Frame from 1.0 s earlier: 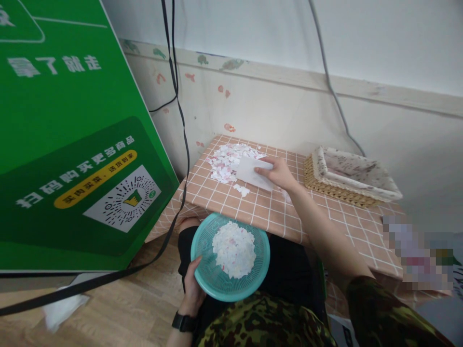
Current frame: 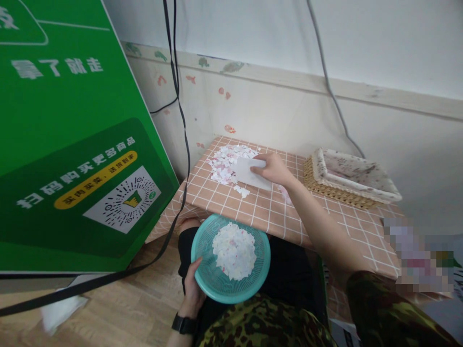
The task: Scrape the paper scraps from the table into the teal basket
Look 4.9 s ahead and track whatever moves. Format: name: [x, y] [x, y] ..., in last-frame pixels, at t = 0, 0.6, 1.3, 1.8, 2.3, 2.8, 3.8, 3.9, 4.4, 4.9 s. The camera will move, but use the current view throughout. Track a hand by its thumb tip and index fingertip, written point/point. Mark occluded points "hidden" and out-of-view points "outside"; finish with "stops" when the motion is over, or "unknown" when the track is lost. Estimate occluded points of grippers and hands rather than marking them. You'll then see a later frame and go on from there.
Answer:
white plastic scraper: [252, 173] [249, 174] [255, 169] [260, 177] [251, 176] [255, 182] [261, 196] [259, 191] [258, 196] [261, 211]
small clump of paper scraps: [242, 191] [242, 191] [242, 191] [242, 191] [242, 191] [242, 191] [240, 200] [239, 201] [239, 201] [238, 205]
left hand: [204, 258]/[209, 254] [203, 258]/[208, 254] [203, 259]/[208, 255] [204, 258]/[208, 254] [204, 258]/[209, 254] [204, 258]/[209, 254] [199, 256]/[204, 251] [199, 255]/[202, 250] [198, 254]/[202, 250] [196, 252]/[201, 247]
right hand: [255, 168]/[251, 164] [253, 168]/[249, 164] [258, 167]/[253, 162] [266, 178]/[263, 173] [257, 178]/[253, 175] [263, 186]/[257, 182] [266, 199]/[258, 195] [264, 195]/[257, 191] [263, 199]/[256, 195] [273, 218]/[263, 211]

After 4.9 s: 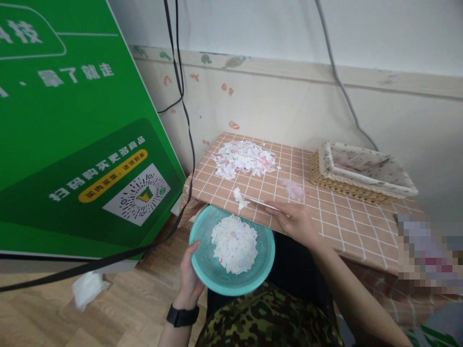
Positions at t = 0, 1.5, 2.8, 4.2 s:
teal plastic basket: [232, 250] [224, 246] [224, 246] [236, 257]
white plastic scraper: [262, 204] [251, 200] [249, 188] [251, 175]
left hand: [200, 242]/[205, 238] [192, 234]/[198, 231] [190, 234]/[197, 232] [205, 244]/[211, 243]
right hand: [274, 212]/[264, 204] [257, 204]/[249, 199] [255, 193]/[248, 188] [255, 174]/[252, 171]

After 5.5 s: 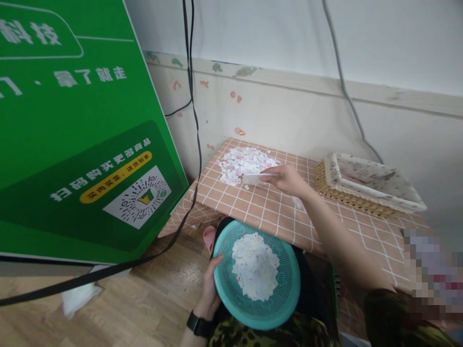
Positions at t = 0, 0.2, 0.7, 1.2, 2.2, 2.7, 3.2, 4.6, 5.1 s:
teal plastic basket: [257, 274] [256, 273] [252, 270] [234, 262] [230, 261] [232, 262] [249, 275] [249, 267] [249, 267]
white plastic scraper: [258, 178] [258, 179] [256, 183] [249, 184] [252, 193] [246, 193] [233, 202] [264, 187] [265, 191]
left hand: [223, 255]/[229, 252] [223, 255]/[229, 252] [220, 257]/[226, 255] [204, 254]/[207, 251] [199, 254]/[203, 250] [200, 254]/[205, 251] [219, 257]/[222, 253] stops
right hand: [265, 180]/[259, 178] [265, 180]/[260, 179] [261, 182]/[257, 179] [256, 185]/[252, 184] [258, 193]/[252, 192] [253, 201]/[245, 193] [235, 218]/[226, 204] [267, 185]/[263, 186] [270, 187]/[266, 185]

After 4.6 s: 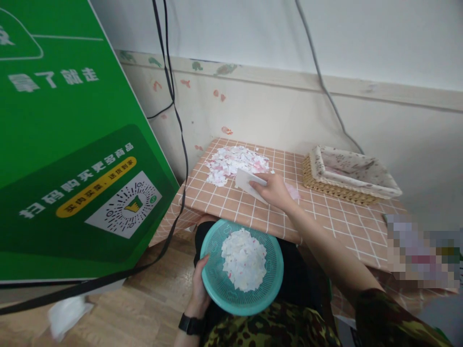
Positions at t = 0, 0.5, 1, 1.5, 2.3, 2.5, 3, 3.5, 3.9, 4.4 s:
white plastic scraper: [251, 185] [253, 189] [248, 192] [240, 183] [211, 209] [229, 206] [294, 197] [292, 178] [299, 189] [277, 174]
right hand: [253, 183]/[250, 184] [256, 185]/[253, 183] [252, 186]/[251, 185] [244, 182]/[243, 182] [214, 224]/[203, 213] [232, 221]/[223, 208] [298, 198]/[295, 188] [297, 179]/[294, 175] [304, 189]/[298, 185] [281, 174]/[277, 168]

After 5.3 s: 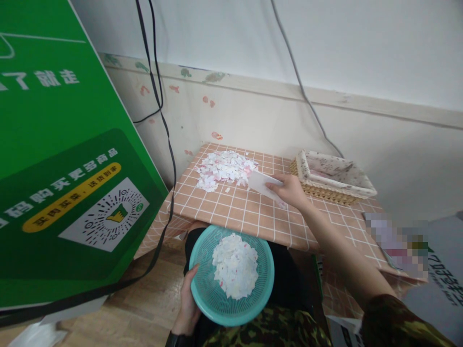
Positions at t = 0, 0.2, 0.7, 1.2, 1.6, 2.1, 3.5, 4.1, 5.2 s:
white plastic scraper: [265, 186] [264, 181] [265, 179] [265, 189] [263, 191] [261, 194] [242, 189] [249, 203] [248, 223]
right hand: [270, 182]/[266, 180] [269, 179]/[265, 176] [269, 177]/[267, 176] [270, 186]/[267, 183] [267, 187]/[265, 183] [263, 189]/[262, 186] [247, 187]/[244, 186] [255, 206]/[247, 202] [254, 227]/[245, 223]

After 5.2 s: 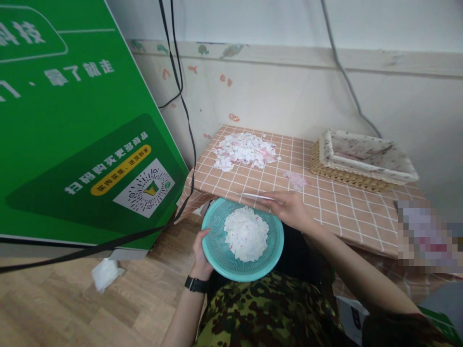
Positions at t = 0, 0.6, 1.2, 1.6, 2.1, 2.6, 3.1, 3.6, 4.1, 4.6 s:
teal plastic basket: [242, 238] [232, 245] [230, 250] [236, 263] [247, 272] [244, 273] [245, 284] [256, 268] [256, 262] [256, 260]
white plastic scraper: [260, 199] [247, 166] [251, 162] [277, 247] [242, 271] [289, 231] [312, 197] [307, 270] [316, 259] [321, 255]
left hand: [210, 231]/[215, 228] [198, 237]/[202, 235] [197, 241]/[202, 240] [202, 249]/[207, 251] [214, 267]/[225, 260] [206, 269]/[216, 262] [199, 274]/[207, 271] [214, 260]/[225, 247] [208, 255]/[220, 248] [209, 254]/[222, 246]
right hand: [265, 203]/[257, 199] [253, 170]/[248, 166] [258, 163]/[253, 155] [253, 200]/[255, 211] [227, 231]/[234, 232] [268, 195]/[267, 198] [297, 173]/[297, 173] [262, 237]/[264, 233] [268, 218]/[263, 217] [278, 223]/[274, 226]

